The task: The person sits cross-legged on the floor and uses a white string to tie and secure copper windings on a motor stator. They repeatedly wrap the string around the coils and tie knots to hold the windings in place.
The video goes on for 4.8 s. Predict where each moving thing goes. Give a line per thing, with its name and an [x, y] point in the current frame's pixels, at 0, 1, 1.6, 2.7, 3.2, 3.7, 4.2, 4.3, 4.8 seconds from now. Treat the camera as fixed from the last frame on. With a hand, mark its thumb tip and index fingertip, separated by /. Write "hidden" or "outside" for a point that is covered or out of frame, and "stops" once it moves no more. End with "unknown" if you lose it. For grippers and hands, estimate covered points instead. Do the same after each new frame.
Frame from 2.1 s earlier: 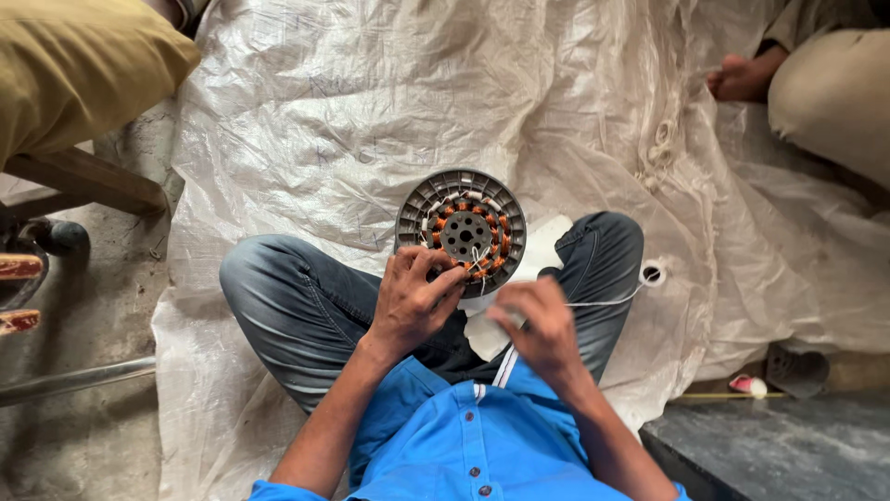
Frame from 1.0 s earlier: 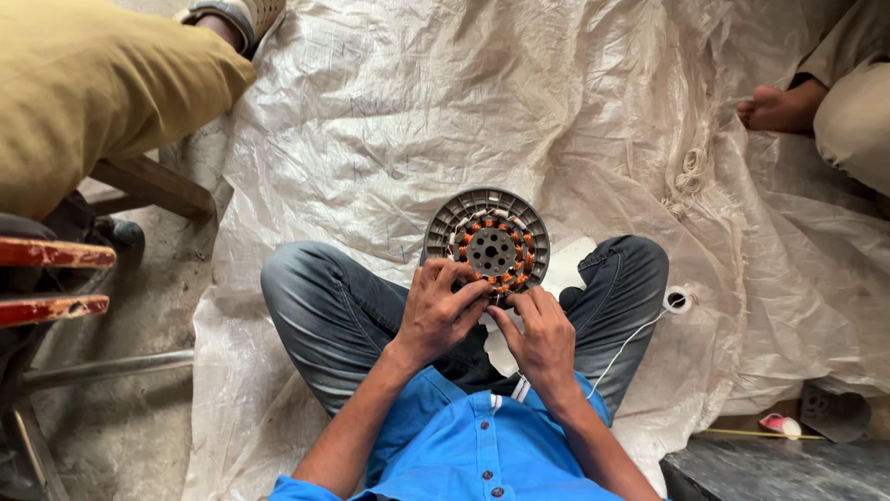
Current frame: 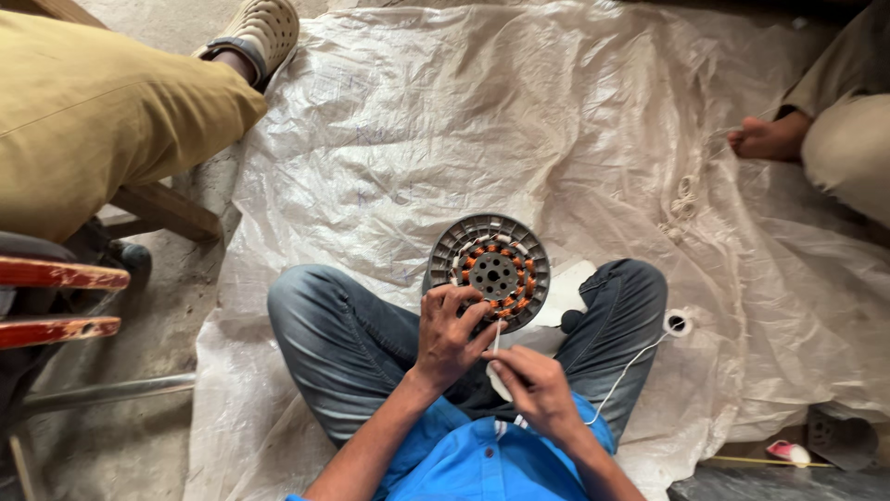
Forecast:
white string: [496, 342] [495, 342] [498, 323] [496, 318] [511, 324] [614, 323] [635, 350] [648, 349] [539, 333]
left hand: [501, 325]/[488, 308] [493, 323]/[486, 316] [482, 322]/[484, 316] [476, 307]/[479, 303] [480, 307]/[478, 304] [483, 310]/[479, 309] [514, 391]/[515, 382] [508, 389]/[504, 381] [538, 365]/[528, 326]
right hand: [494, 366]/[489, 356] [495, 356]/[495, 341] [497, 320]/[498, 302] [500, 324]/[499, 305] [529, 337]/[526, 325] [739, 339]/[753, 334] [767, 320]/[773, 304] [799, 321]/[809, 297] [524, 409]/[526, 334]

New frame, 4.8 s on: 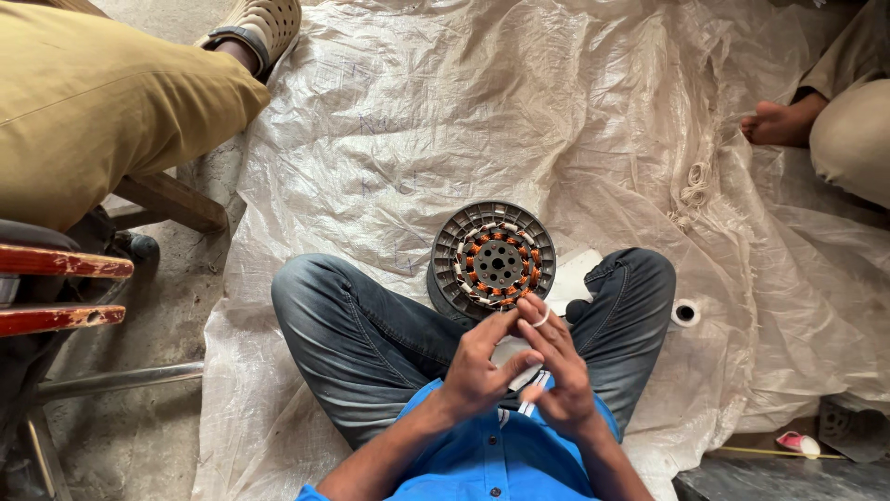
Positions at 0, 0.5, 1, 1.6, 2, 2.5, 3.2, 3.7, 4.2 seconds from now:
white string: [537, 323] [578, 345] [513, 336] [515, 360] [510, 344] [506, 340] [521, 343] [509, 349] [521, 342]
left hand: [536, 355]/[526, 316] [494, 397]/[492, 389] [493, 343]/[489, 329] [506, 379]/[511, 384] [485, 347]/[486, 345] [504, 365]/[502, 356] [505, 356]/[509, 348] [484, 329]/[492, 339] [507, 347]/[508, 350]
right hand: [522, 399]/[524, 324] [708, 292]/[709, 288] [548, 337]/[541, 327] [536, 351]/[531, 345] [534, 354]/[536, 343] [518, 366]/[522, 331] [532, 342]/[531, 329] [521, 360]/[524, 347] [539, 348]/[544, 340]

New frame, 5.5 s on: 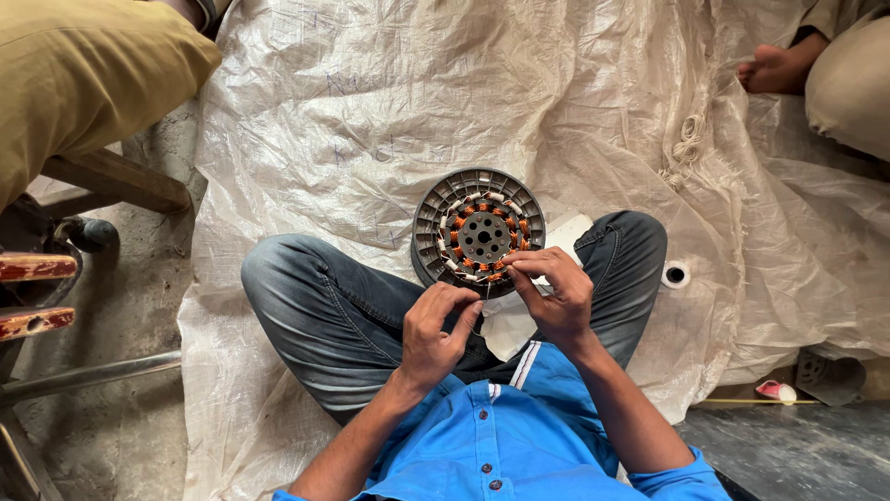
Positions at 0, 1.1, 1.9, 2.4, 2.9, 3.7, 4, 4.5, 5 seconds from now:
white string: [488, 288] [487, 272] [483, 312] [484, 344] [466, 299] [599, 286] [603, 300] [569, 294] [493, 287]
left hand: [479, 303]/[473, 297] [495, 293]/[496, 279] [514, 391]/[522, 364] [501, 393]/[500, 384] [461, 350]/[478, 346] [454, 305]/[470, 310] [444, 319]/[458, 328] [459, 298]/[474, 304] [456, 230]/[456, 223]
right hand: [509, 269]/[516, 266] [496, 256]/[496, 246] [479, 400]/[466, 367] [509, 341]/[504, 327] [518, 298]/[520, 294] [752, 275]/[752, 276] [782, 284]/[797, 279] [489, 312]/[472, 296] [491, 303]/[498, 297]

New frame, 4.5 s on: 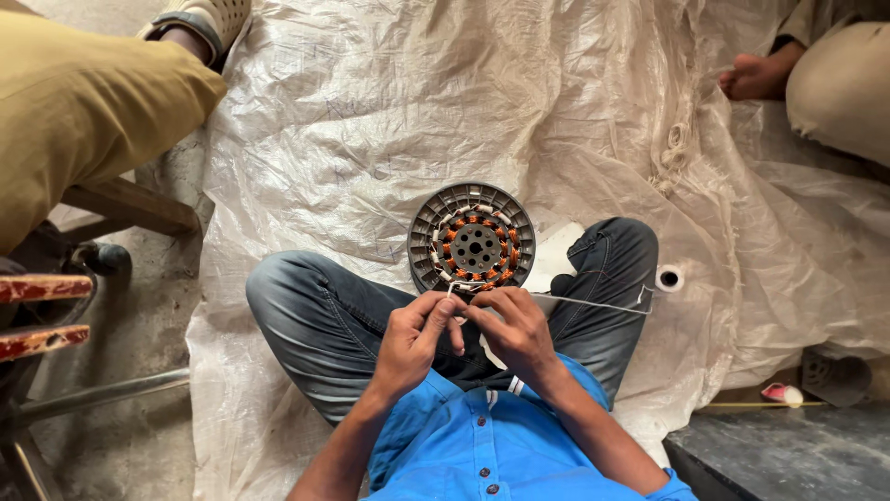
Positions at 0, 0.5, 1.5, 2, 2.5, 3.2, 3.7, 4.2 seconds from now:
white string: [556, 298] [483, 293] [462, 277] [465, 261] [461, 254] [496, 289] [492, 282] [483, 303]
left hand: [449, 305]/[465, 310] [444, 240]/[445, 232] [458, 292]/[458, 276] [469, 292]/[453, 281] [479, 295]/[478, 276] [477, 292]/[480, 275] [481, 295]/[485, 278] [470, 289]/[471, 275]
right hand: [480, 318]/[462, 303] [482, 309]/[488, 303] [472, 297]/[469, 293] [473, 256]/[473, 249] [464, 245]/[467, 239] [503, 300]/[514, 276] [512, 305]/[511, 293] [505, 355]/[502, 344]

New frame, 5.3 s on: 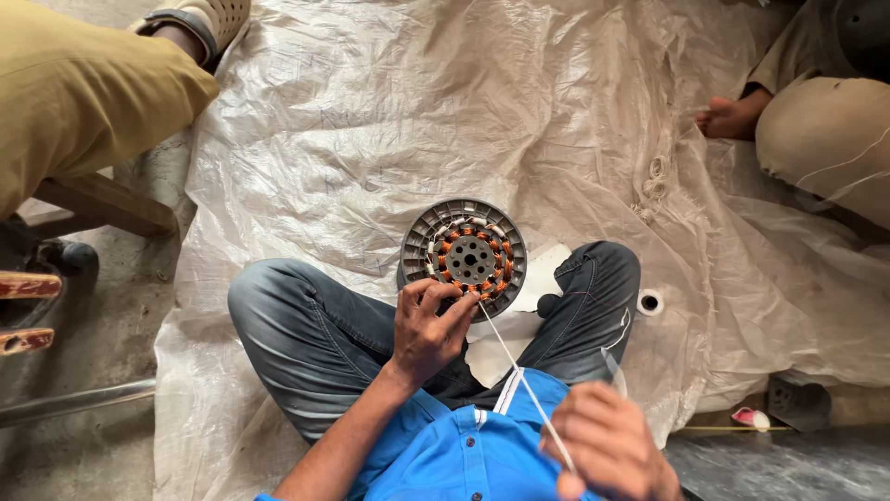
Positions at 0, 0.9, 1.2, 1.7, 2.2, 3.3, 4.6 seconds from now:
white string: [523, 379] [495, 320] [558, 347] [490, 342] [496, 352] [555, 333] [493, 336]
left hand: [472, 311]/[476, 295] [467, 313]/[479, 297] [479, 310]/[478, 301] [475, 307]/[472, 295] [481, 315]/[479, 300] [510, 408]/[519, 397] [496, 352]/[492, 348]
right hand: [536, 470]/[542, 433] [497, 333]/[500, 324] [477, 356]/[473, 353] [491, 359]/[486, 354] [484, 384]/[489, 385] [589, 305]/[596, 289] [510, 352]/[512, 342]

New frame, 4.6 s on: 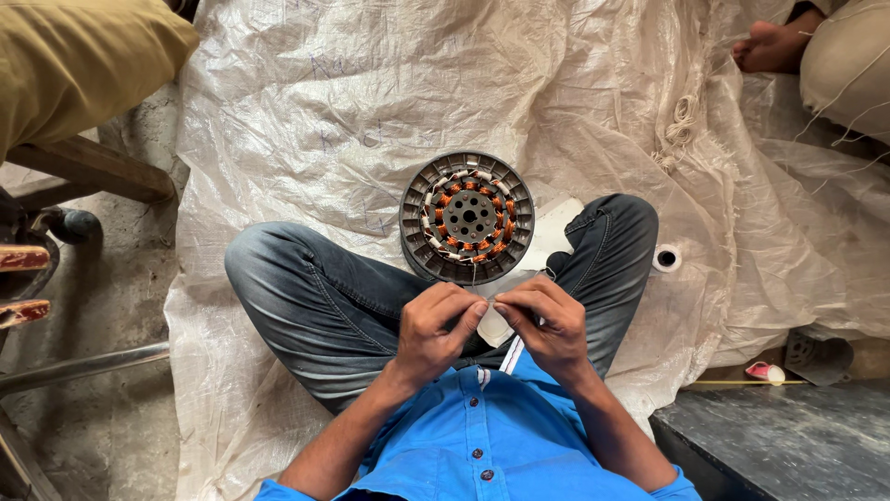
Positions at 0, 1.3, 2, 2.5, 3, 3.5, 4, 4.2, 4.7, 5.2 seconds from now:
white string: [481, 292] [469, 275] [472, 261] [473, 264] [452, 323] [448, 314] [504, 277] [532, 281] [492, 283] [507, 302]
left hand: [484, 310]/[480, 305] [462, 291]/[461, 287] [472, 274]/[468, 258] [483, 289]/[480, 280] [496, 358]/[501, 339] [490, 355]/[495, 347] [440, 284]/[461, 280] [425, 278]/[469, 280] [474, 303]/[496, 311] [381, 287]/[427, 268]
right hand: [498, 308]/[501, 298] [489, 231]/[491, 228] [473, 223]/[480, 219] [471, 237]/[482, 223] [443, 417]/[425, 392] [491, 326]/[480, 315] [525, 273]/[521, 253] [538, 287]/[535, 276] [521, 338]/[494, 327] [585, 293]/[569, 271]

